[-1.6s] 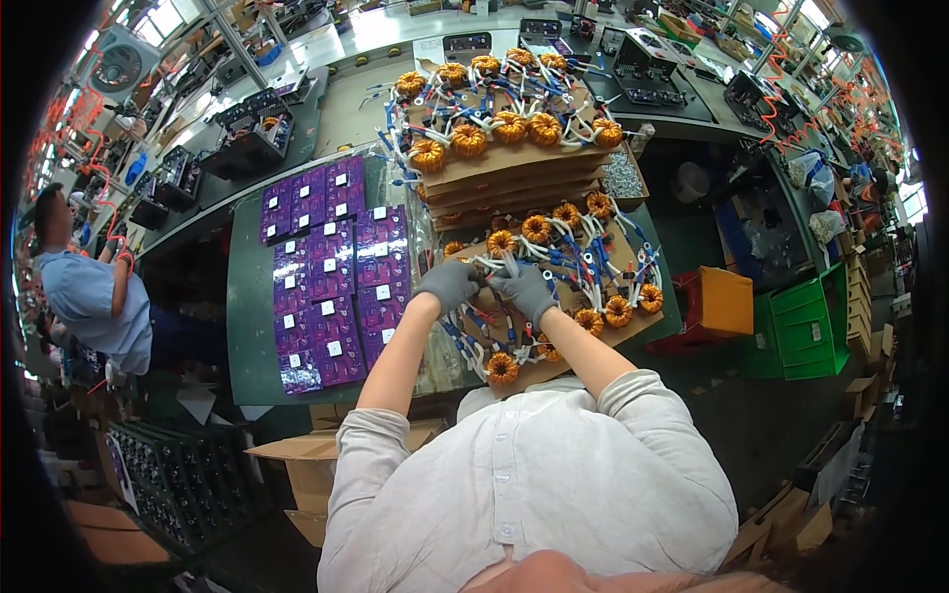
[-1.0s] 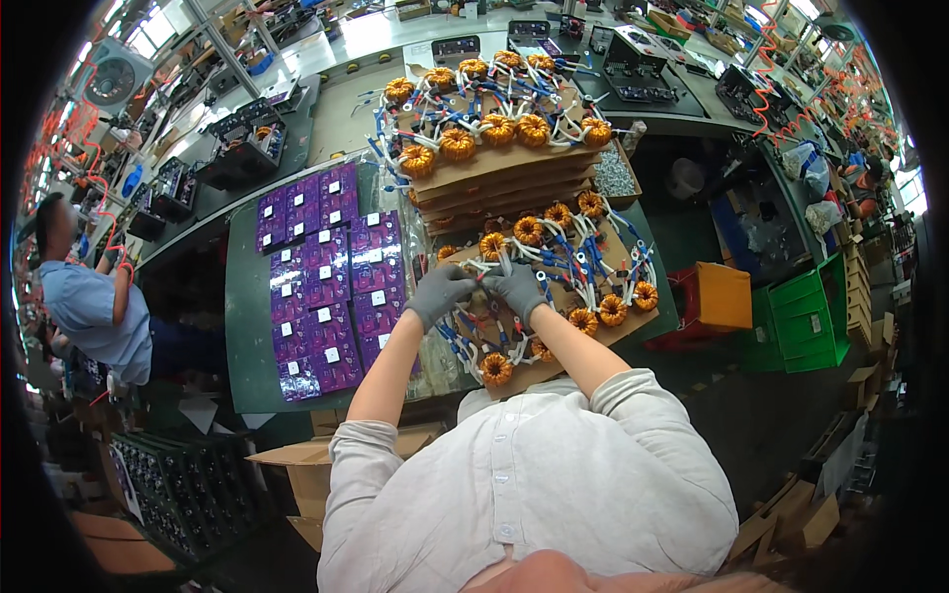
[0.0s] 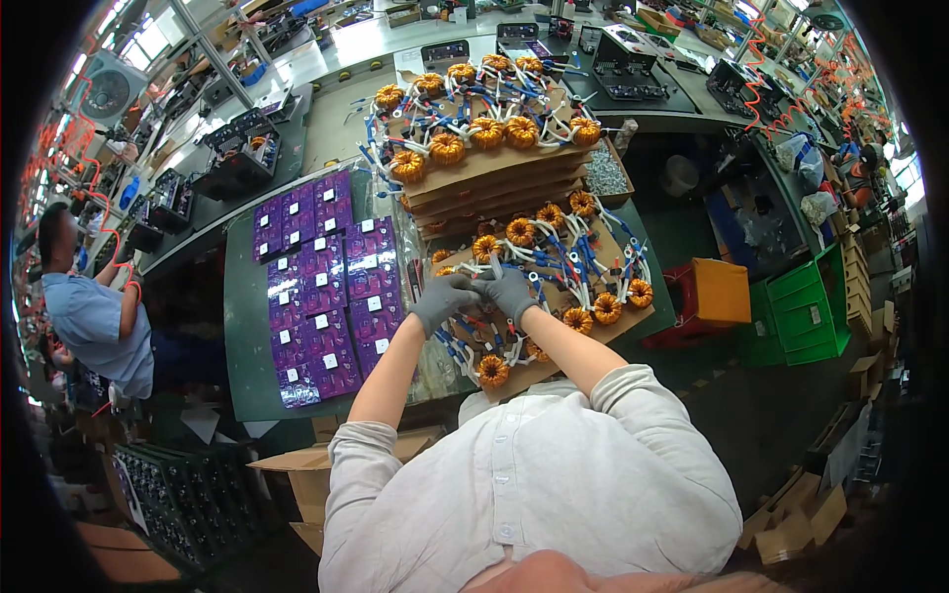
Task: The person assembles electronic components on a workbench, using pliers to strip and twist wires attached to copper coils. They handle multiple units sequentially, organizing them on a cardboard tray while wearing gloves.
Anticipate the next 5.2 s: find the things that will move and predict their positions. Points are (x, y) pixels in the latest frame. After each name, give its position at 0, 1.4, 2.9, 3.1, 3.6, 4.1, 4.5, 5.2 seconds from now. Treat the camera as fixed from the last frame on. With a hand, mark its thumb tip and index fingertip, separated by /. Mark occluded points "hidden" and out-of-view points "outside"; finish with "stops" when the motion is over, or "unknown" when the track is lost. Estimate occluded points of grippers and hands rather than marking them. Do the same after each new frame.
small silver pliers: (495, 267) (498, 270) (535, 264) (519, 259) (493, 247) (492, 247) (482, 250) (482, 248)
left hand: (477, 293)/(474, 293) (484, 300)/(479, 286) (490, 275)/(486, 254) (486, 275)/(482, 256) (479, 269)/(471, 260) (469, 271)/(464, 263) (470, 272)/(466, 272) (471, 265)/(476, 264)
right hand: (473, 281)/(477, 279) (481, 281)/(483, 284) (521, 273)/(523, 274) (510, 272)/(516, 271) (480, 266)/(487, 236) (483, 265)/(488, 262) (476, 264)/(483, 261) (478, 259)/(484, 262)

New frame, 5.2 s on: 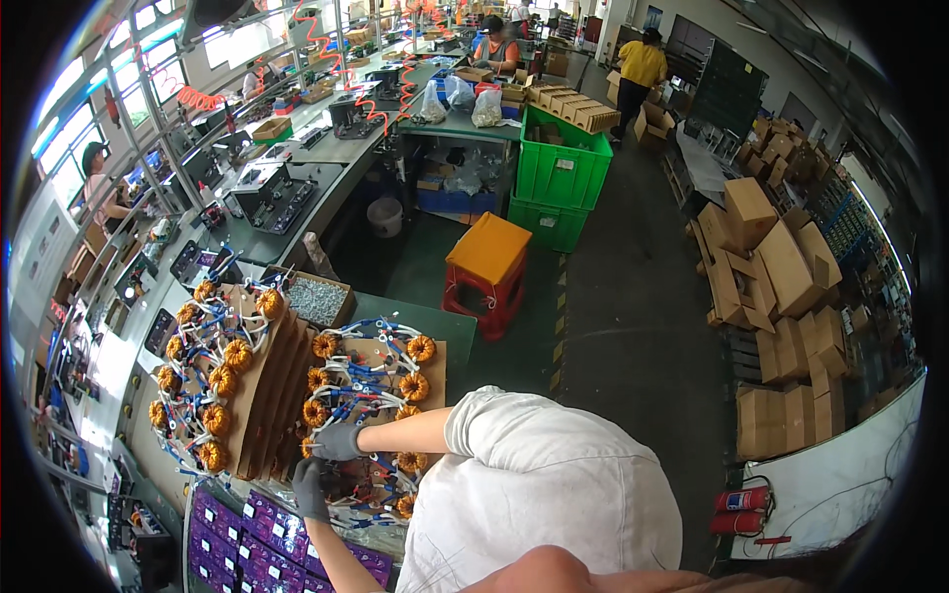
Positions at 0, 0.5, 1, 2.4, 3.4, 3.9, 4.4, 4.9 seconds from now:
small silver pliers: (313, 446) (319, 431) (318, 436) (342, 396) (345, 383) (345, 381) (331, 379) (343, 377)
left hand: (320, 465)/(322, 461) (322, 466)/(322, 462) (330, 459)/(317, 451) (343, 437)/(342, 429) (347, 421)/(340, 411) (339, 414)/(321, 409) stops
right hand: (320, 456)/(326, 452) (323, 452)/(325, 446) (325, 450)/(318, 439) (344, 408)/(342, 404) (345, 394)/(347, 393) (343, 389)/(351, 397) (331, 394)/(327, 391) (344, 396)/(341, 394)

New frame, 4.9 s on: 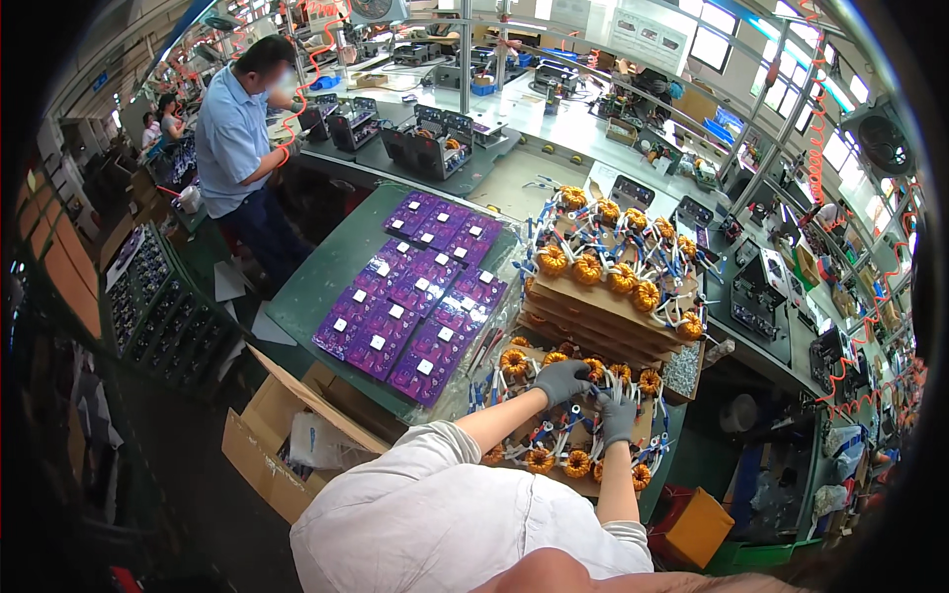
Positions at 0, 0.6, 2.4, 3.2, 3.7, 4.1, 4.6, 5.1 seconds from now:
small silver pliers: (615, 394) (618, 387) (613, 378) (611, 373) (608, 377) stops

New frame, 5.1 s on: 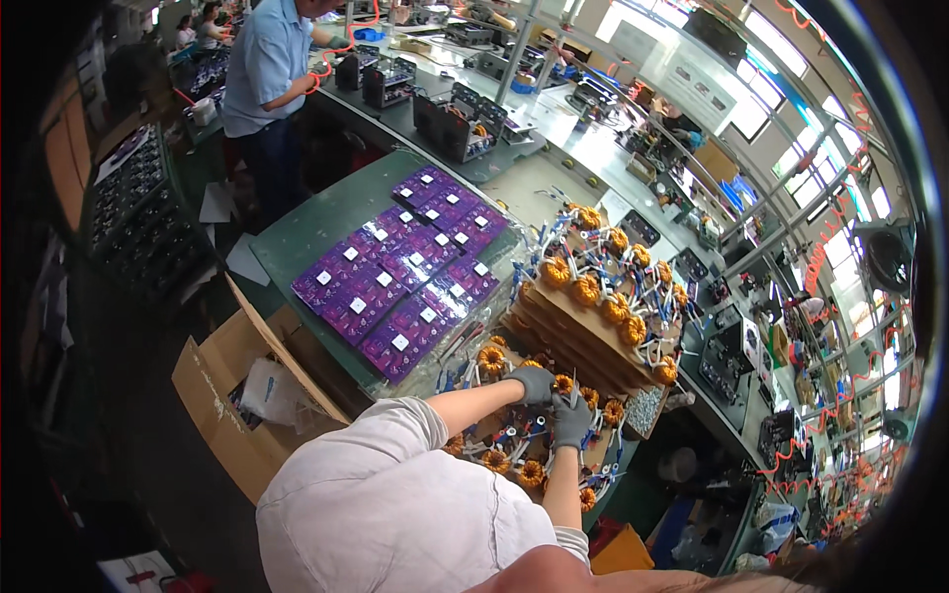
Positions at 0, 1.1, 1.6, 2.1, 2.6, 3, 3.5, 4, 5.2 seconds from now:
small silver pliers: (572, 397) (588, 400) (586, 398) (588, 400) (587, 400) (587, 397) (570, 404) (622, 417) (599, 453)
left hand: (552, 398)/(546, 391) (559, 399)/(557, 394) (559, 400)/(557, 394) (558, 400)/(556, 394) (559, 401)/(559, 396) (562, 400)/(560, 392) (556, 404)/(560, 397) (550, 414)/(555, 402) (547, 412)/(551, 410)
right hand: (557, 397)/(566, 391) (571, 397)/(573, 398) (570, 398)/(573, 396) (572, 395)/(574, 396) (575, 397)/(578, 401) (571, 396)/(574, 393) (559, 400)/(561, 395) (610, 413)/(605, 415) (589, 452)/(579, 450)

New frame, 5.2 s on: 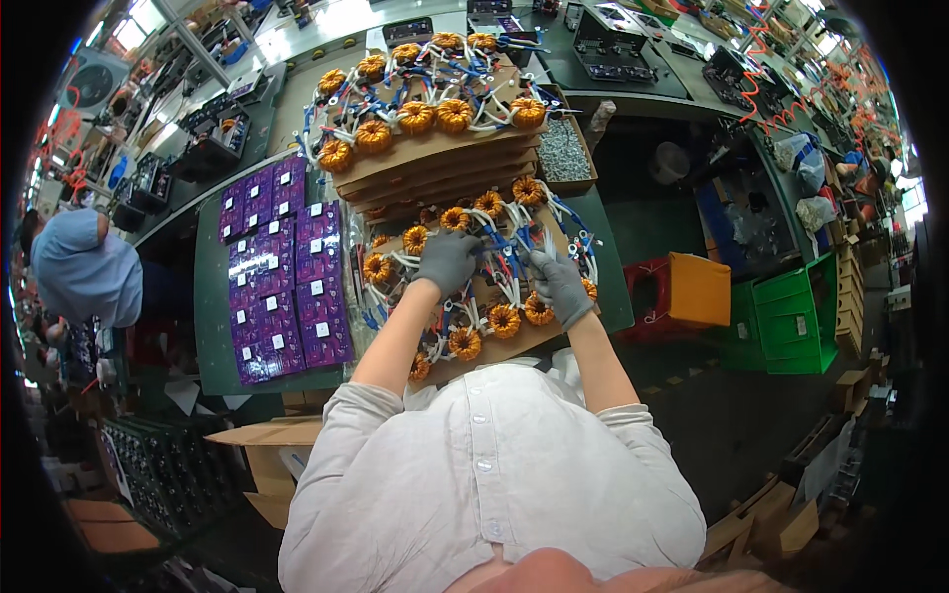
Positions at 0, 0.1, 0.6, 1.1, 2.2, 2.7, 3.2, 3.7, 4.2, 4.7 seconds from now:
small silver pliers: (547, 245) (549, 241) (487, 234) (498, 235) (526, 228) (501, 185) (507, 208) (527, 211) (523, 214) (523, 203)
left hand: (470, 254)/(475, 247) (469, 261)/(472, 255) (471, 251)/(473, 236) (480, 239)/(480, 222) (495, 249)/(483, 229) (492, 231)/(488, 208) (486, 235)/(485, 210) (492, 227)/(487, 207) stops
right hand: (536, 254)/(528, 259) (537, 248)/(528, 256) (486, 247)/(494, 243) (497, 254)/(500, 245) (519, 232)/(522, 229) (496, 198)/(497, 202) (505, 210)/(505, 213) (514, 220)/(513, 222) (515, 226)/(521, 227) (509, 218)/(515, 221)

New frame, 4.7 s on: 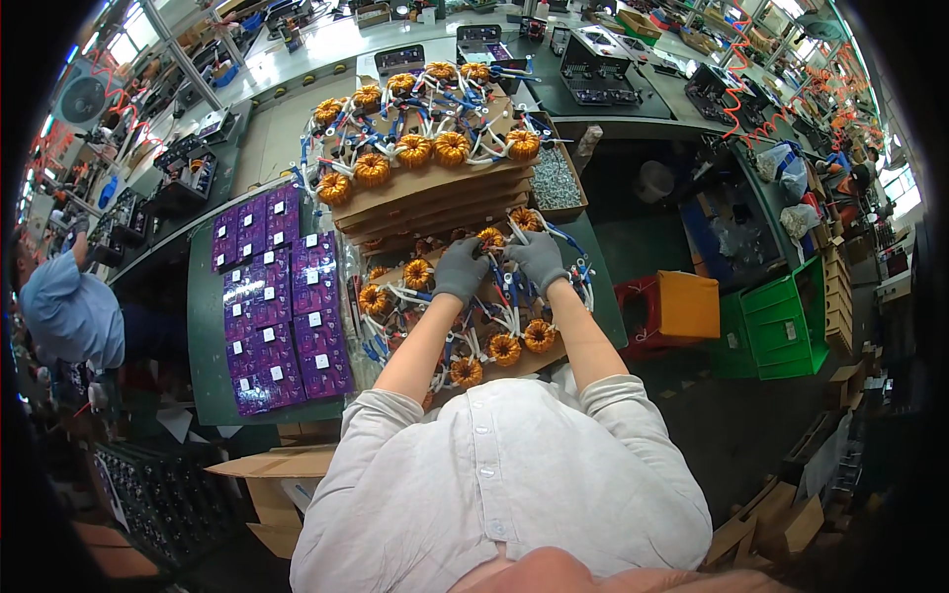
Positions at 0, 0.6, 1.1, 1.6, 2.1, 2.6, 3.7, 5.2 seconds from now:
small silver pliers: (517, 233) (498, 243) (494, 241) (506, 233) (512, 229) (505, 227) (583, 235) (554, 231)
left hand: (486, 256)/(476, 238) (483, 259)/(475, 244) (483, 256)/(473, 250) (479, 251)/(481, 249) (482, 255)/(480, 253) (488, 255)/(480, 240) (485, 230)/(487, 218) (532, 244)/(531, 228)
right hand: (505, 248)/(510, 250) (494, 250)/(498, 247) (485, 249)/(497, 246) (494, 240)/(495, 243) (496, 240)/(496, 239) (491, 243)/(494, 241) (571, 240)/(567, 240) (543, 241)/(544, 236)

